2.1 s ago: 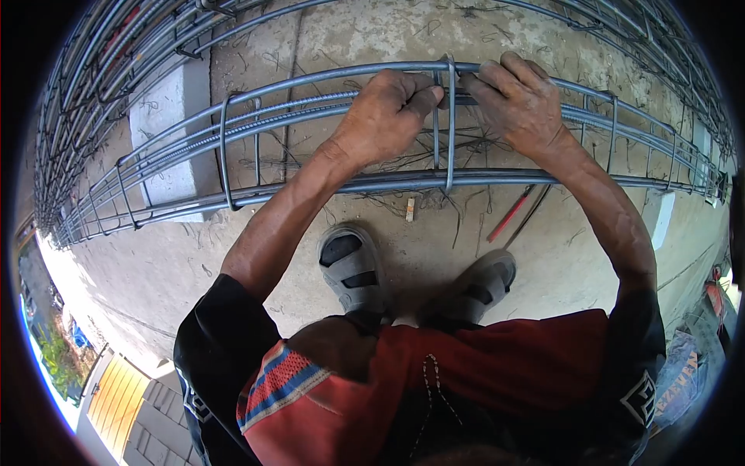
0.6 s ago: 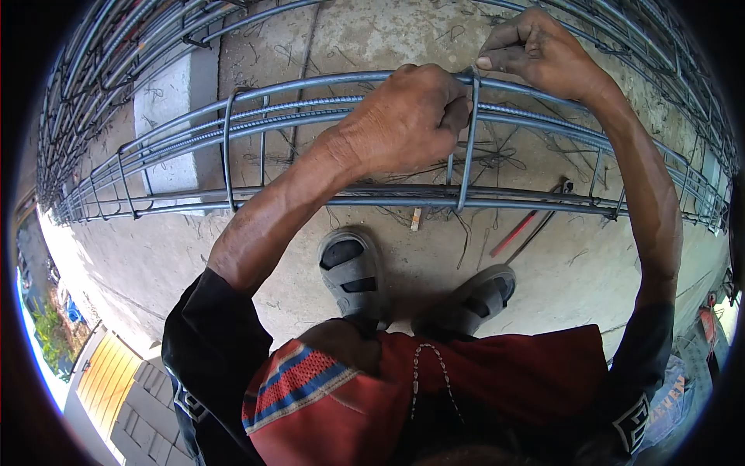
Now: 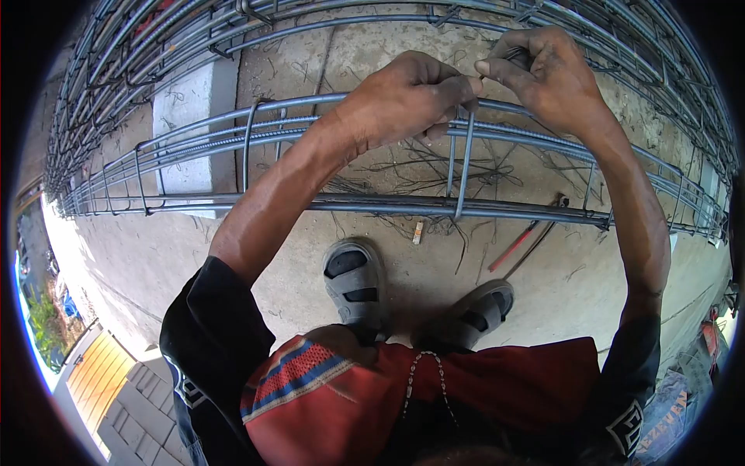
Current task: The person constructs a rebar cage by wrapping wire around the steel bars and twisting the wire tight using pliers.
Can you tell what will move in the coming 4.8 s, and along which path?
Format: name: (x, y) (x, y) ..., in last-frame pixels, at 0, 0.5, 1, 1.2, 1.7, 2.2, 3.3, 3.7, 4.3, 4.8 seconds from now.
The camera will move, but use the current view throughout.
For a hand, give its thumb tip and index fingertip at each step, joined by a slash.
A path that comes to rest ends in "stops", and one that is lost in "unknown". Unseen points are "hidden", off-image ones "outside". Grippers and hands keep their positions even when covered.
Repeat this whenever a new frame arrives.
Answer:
steel pincer pliers with one red handle: (534, 236) (534, 236) (534, 236) (534, 236) (534, 236) (534, 236) (534, 236) (536, 227) (583, 296) (571, 116)
short piece of thin tie wire: (480, 79) (479, 86) (481, 85) (485, 84) (486, 81) (488, 78) (466, 73) (461, 87) (466, 77) (474, 84)
left hand: (469, 103)/(452, 105) (446, 117)/(460, 89) (449, 111)/(449, 92) (451, 117)/(456, 95) (484, 77)/(475, 70) (470, 100)/(454, 65) (463, 129)/(470, 90) (460, 118)/(464, 95) (433, 113)/(472, 90) (435, 116)/(465, 92)
right hand: (485, 65)/(502, 70) (482, 73)/(502, 80) (498, 67)/(522, 87) (492, 65)/(513, 83) (433, 108)/(454, 110) (498, 48)/(498, 32) (505, 256)/(549, 243) (519, 250)/(554, 231) (555, 309)/(564, 280) (612, 110)/(610, 93)

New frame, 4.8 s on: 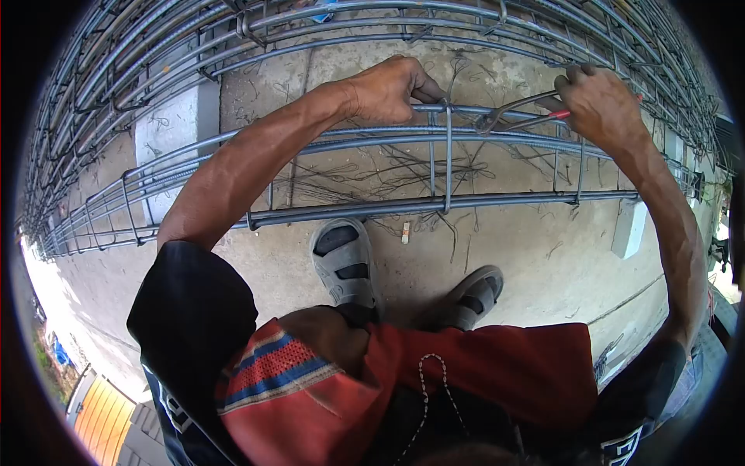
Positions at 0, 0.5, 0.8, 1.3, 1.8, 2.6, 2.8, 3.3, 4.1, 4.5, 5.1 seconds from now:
steel pincer pliers with one red handle: (533, 111) (555, 102) (547, 77) (490, 49) (490, 56) (481, 65) (483, 72) (493, 129) (496, 91) (503, 99) (520, 88)
short piece of thin tie wire: (449, 93) (455, 92) (452, 96) (420, 100) (422, 101) (424, 104) (421, 101) (425, 105) (428, 107) (430, 107) (437, 105)
left hand: (418, 124)/(442, 101) (410, 118)/(441, 102) (410, 115)/(432, 109) (403, 118)/(435, 100) (402, 121)/(434, 104) (417, 120)/(430, 104) (420, 119)/(430, 101) (423, 121)/(431, 105) (470, 120)/(463, 98) (415, 149)/(425, 81) (546, 103)/(520, 60)
right hand: (568, 101)/(566, 87) (599, 118)/(567, 84) (593, 65)/(511, 33) (515, 45)/(449, 57) (511, 49)/(441, 46) (463, 77)/(507, 43) (448, 63)/(525, 79) (464, 93)/(525, 148) (528, 108)/(505, 45) (522, 106)/(573, 83) (547, 85)/(502, 15)

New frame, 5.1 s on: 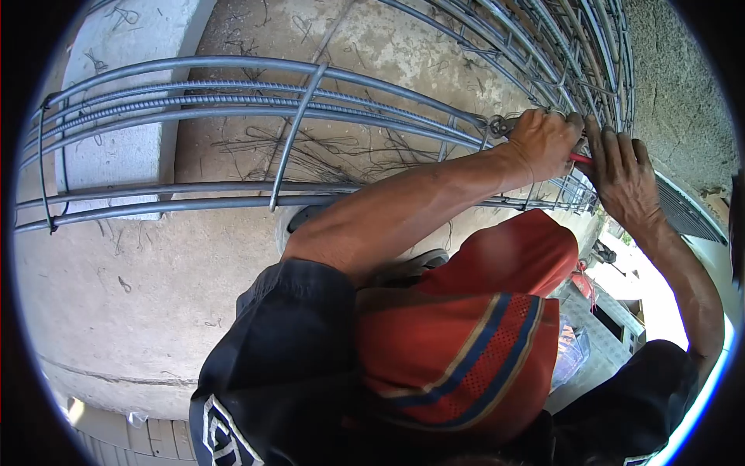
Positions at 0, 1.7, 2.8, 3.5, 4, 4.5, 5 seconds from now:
steel pincer pliers with one red handle: (561, 148) (560, 148) (554, 171) (563, 155) (557, 157) (554, 164) (570, 171)
left hand: (567, 162)/(566, 128) (555, 150)/(559, 133) (572, 202)/(584, 152) (577, 175)/(577, 128) (576, 171)/(581, 149) (572, 173)/(572, 160) (595, 195)/(608, 178)
right hand: (587, 163)/(596, 119) (583, 171)/(595, 141) (591, 169)/(597, 168) (597, 171)/(604, 126) (578, 197)/(587, 201) (570, 196)/(584, 212) (593, 197)/(592, 215)

